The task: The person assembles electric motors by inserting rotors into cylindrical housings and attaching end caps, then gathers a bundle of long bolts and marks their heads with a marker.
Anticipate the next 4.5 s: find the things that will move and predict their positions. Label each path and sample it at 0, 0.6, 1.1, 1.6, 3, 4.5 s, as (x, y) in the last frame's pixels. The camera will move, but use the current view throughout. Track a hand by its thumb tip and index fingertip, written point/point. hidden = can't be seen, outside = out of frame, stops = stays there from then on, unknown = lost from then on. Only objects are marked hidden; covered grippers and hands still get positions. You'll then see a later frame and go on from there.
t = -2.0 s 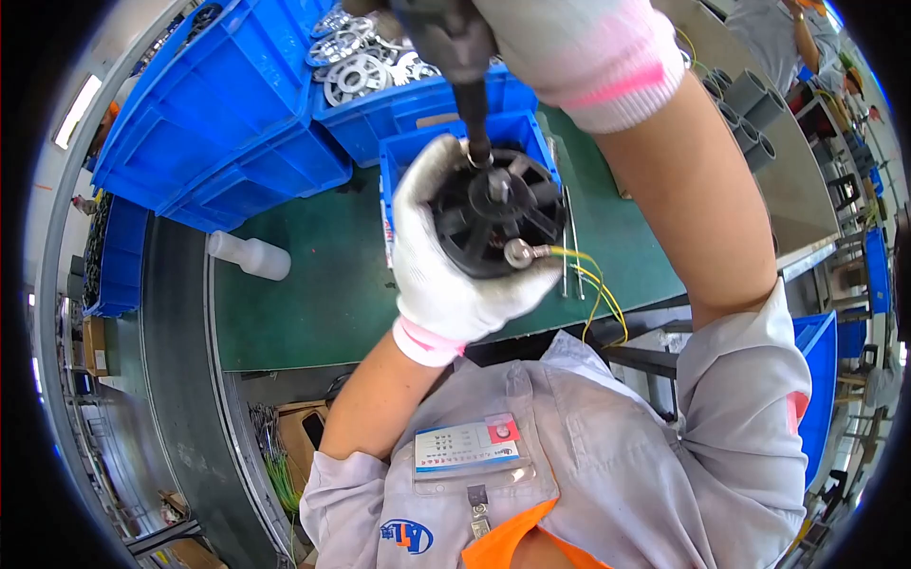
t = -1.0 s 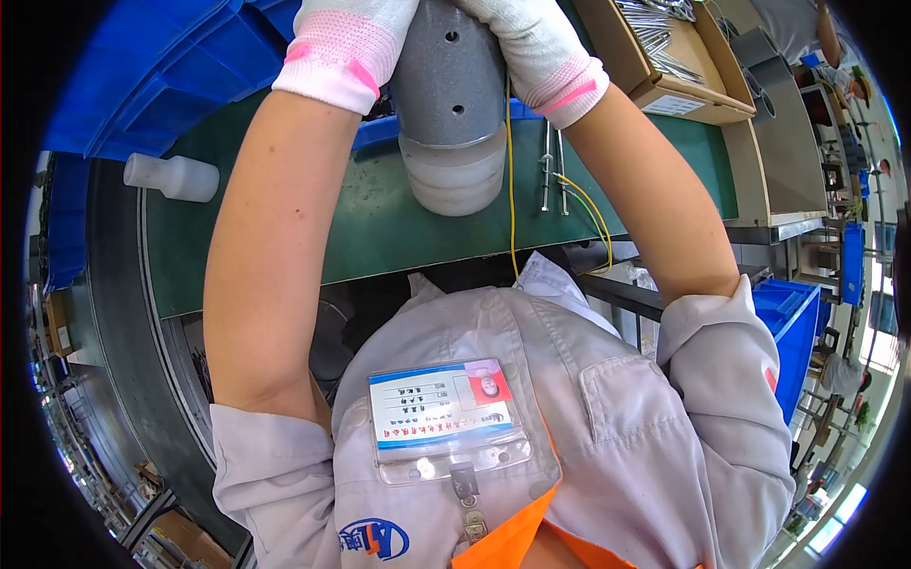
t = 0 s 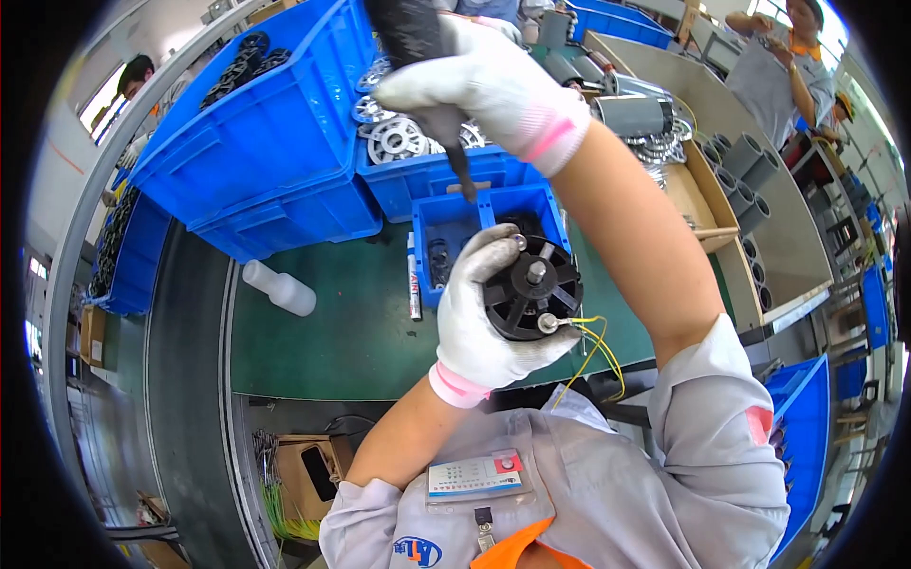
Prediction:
assembled grey motor with black cap: (531, 292) (525, 290) (518, 291) (509, 284) (528, 278) (356, 359)
black pneumatic screwdriver: (416, 50) (477, 80) (429, 66) (497, 65) (539, 99) (485, 24)
left hand: (570, 336)/(511, 246) (569, 339)/(504, 247) (555, 333)/(497, 253) (542, 322)/(485, 249) (564, 270)/(507, 201) (342, 355)/(261, 264)
right hand: (385, 97)/(387, 83) (480, 74)/(490, 59) (434, 102)/(446, 57) (506, 91)/(505, 35) (530, 17)/(515, 8) (535, 276)/(495, 270)

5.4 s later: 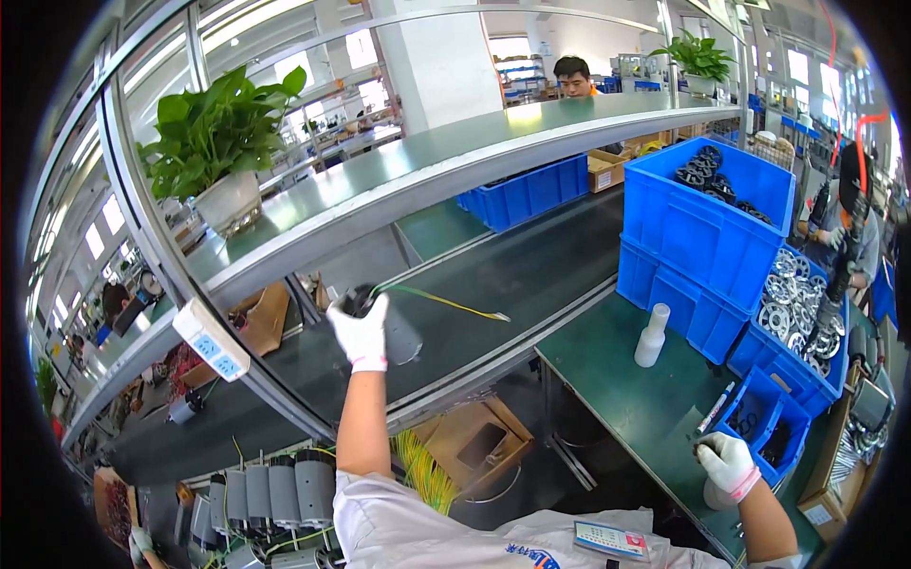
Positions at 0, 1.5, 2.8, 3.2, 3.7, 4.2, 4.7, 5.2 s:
silver metal end cap: hidden hidden (822, 440) (739, 469) (740, 474) (736, 470) (723, 465) (723, 474)
left hand: (380, 295)/(344, 294) (531, 364)/(539, 345) (748, 409)/(754, 407) (749, 432)/(757, 425) (732, 461)/(745, 460) (721, 468)/(751, 451) (709, 485)/(739, 434) (703, 495)/(741, 444)
right hand: (700, 450)/(697, 447) (818, 483)/(820, 479) (821, 455)/(826, 449) (732, 504)/(741, 484) (775, 498)/(787, 479) (779, 538)/(797, 521) unknown

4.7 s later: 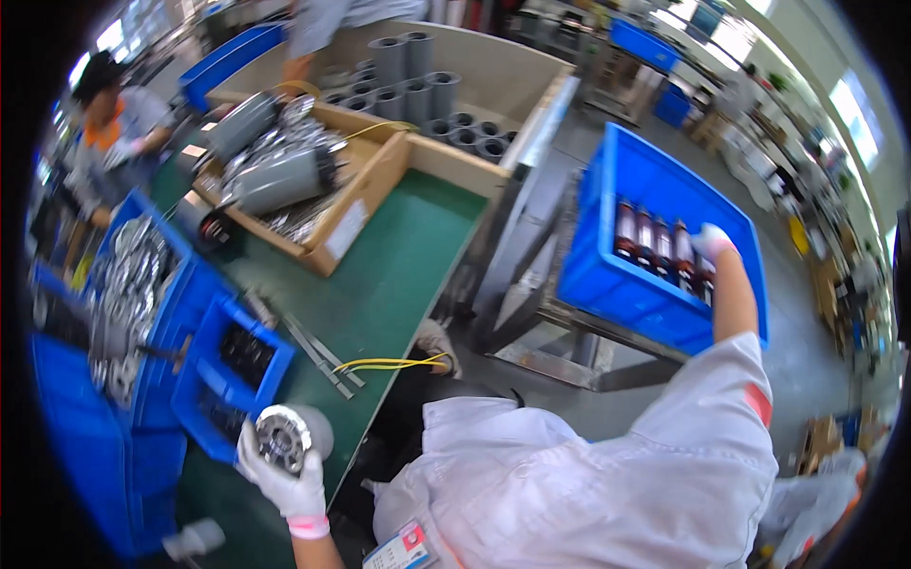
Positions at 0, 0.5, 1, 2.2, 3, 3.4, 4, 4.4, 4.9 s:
copper-wound rotor: hidden (685, 259) (678, 261) (566, 132) (225, 438) (227, 455) (232, 455) (214, 460) (186, 439)
left hand: (309, 451)/(243, 425) (323, 451)/(252, 426) (319, 443)/(251, 420) (329, 431)/(251, 418) (325, 426)/(244, 416) (326, 431)/(240, 416) (325, 431)/(257, 417) (250, 450)/(190, 420) (220, 422)/(180, 401)
right hand: (686, 238)/(698, 236) (675, 251)/(691, 252) (656, 267)/(658, 260) (603, 139)/(528, 97) (279, 475)/(233, 417) (268, 471)/(236, 427) (263, 478)/(238, 418) (248, 466)/(230, 411) (227, 453)/(219, 405)

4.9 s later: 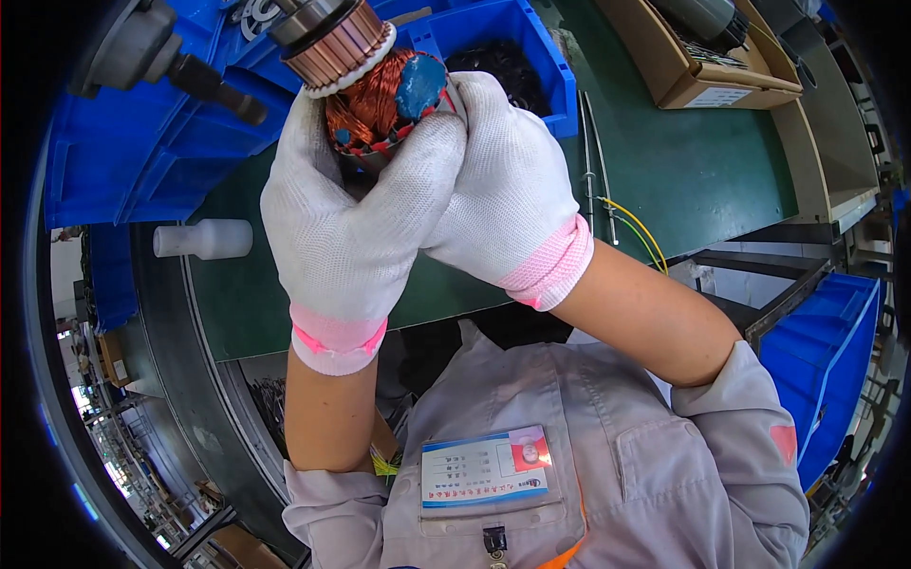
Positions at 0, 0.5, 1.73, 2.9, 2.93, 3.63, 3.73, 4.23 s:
copper-wound rotor: (382, 100) (389, 115) (463, 214) stops
left hand: (441, 131)/(373, 52) (446, 153)/(379, 64) (742, 363)/(797, 353) (738, 339)/(770, 319) (737, 340)/(769, 319) (738, 319)/(768, 316) (723, 339)/(750, 339) (228, 280)/(172, 279)
right hand: (380, 181)/(431, 107) (385, 196)/(432, 114) outside outside outside outside outside (639, 196)/(616, 128)

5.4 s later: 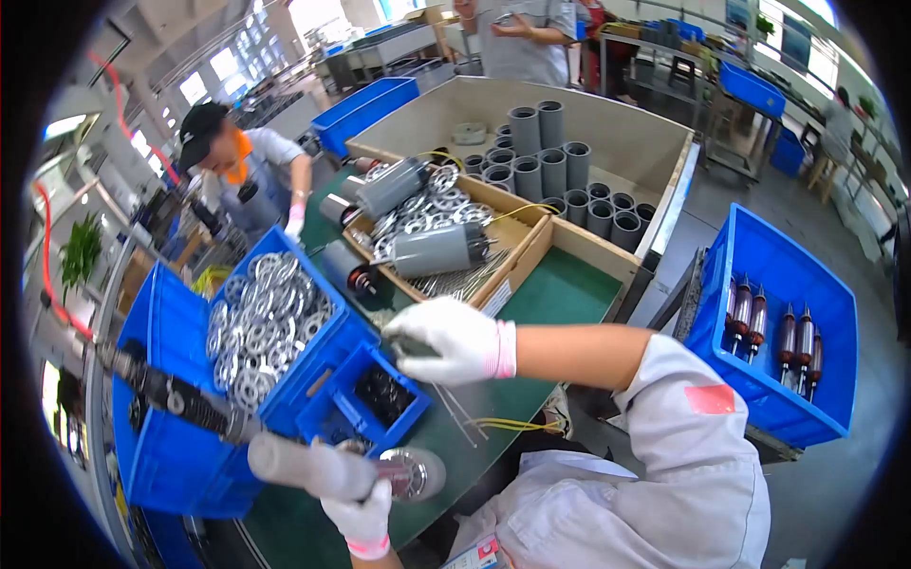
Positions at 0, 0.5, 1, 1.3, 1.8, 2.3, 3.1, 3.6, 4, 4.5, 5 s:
white plastic guide sleeve: (310, 467) hidden hidden hidden (342, 472) (359, 429) (283, 462) (294, 466) (283, 470) (270, 475) (258, 479)
grey cylindrical motor housing: hidden hidden (541, 182) (552, 199) (537, 84) (289, 321) (282, 457) (300, 455) (340, 458) (377, 458) (403, 457)
left hand: (380, 484)/(318, 443) (387, 524)/(355, 484) (419, 493)/(382, 461) (415, 495)/(375, 459) (405, 493)/(359, 446) (411, 477)/(351, 433) (297, 512)/(248, 436) (281, 503)/(245, 446) (312, 475)/(276, 447) (286, 462)/(249, 441) (274, 499)/(193, 474)
right hand: (409, 357)/(394, 332) (556, 192)/(556, 181) (533, 191)/(546, 182) (538, 199)/(561, 194) (572, 90)/(566, 89) (334, 231)/(227, 211) (328, 516)/(227, 406) (357, 520)/(253, 419) (391, 509)/(302, 384) (385, 497)/(304, 406) (422, 501)/(352, 417)

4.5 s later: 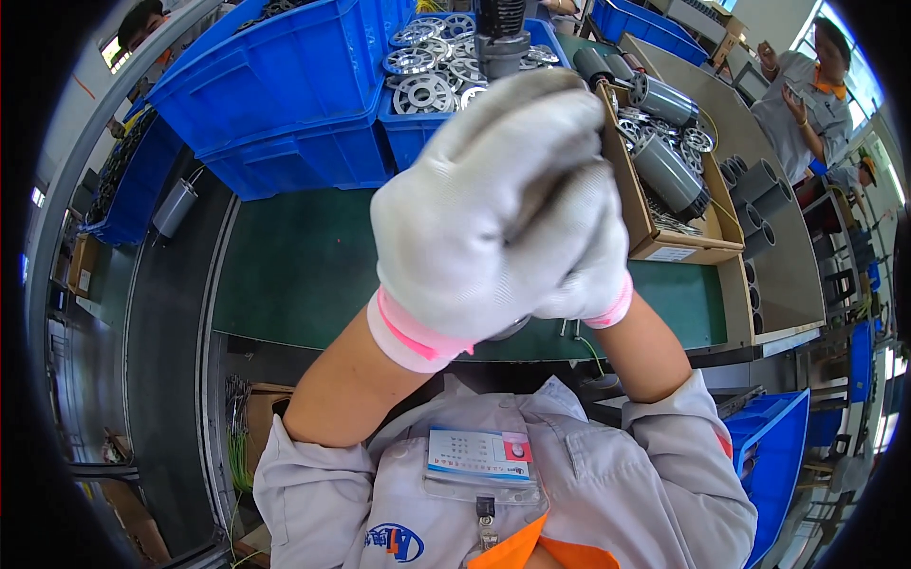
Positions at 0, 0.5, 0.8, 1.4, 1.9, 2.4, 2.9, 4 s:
copper-wound rotor: hidden hidden (520, 264) (487, 319) (491, 317) (574, 257) (548, 216) hidden
white plastic guide sleeve: (529, 157) (497, 144) (346, 189) (358, 208) stops
grey cylindrical motor housing: (563, 261) (545, 283) (516, 270) (490, 313) (499, 303) (546, 282) (526, 248) hidden
left hand: (558, 168)/(574, 104) (512, 184)/(456, 30) (354, 174)/(314, 135) (474, 274)/(493, 285) (499, 284)/(508, 285) (526, 342)/(507, 249) (509, 326)/(460, 239) (249, 555)/outside
right hand: (495, 303)/(559, 148) (501, 337)/(540, 204) (507, 354)/(542, 206) (492, 348)/(511, 233) (520, 294)/(509, 250) (585, 262)/(573, 219) (554, 268)/(574, 179) unknown

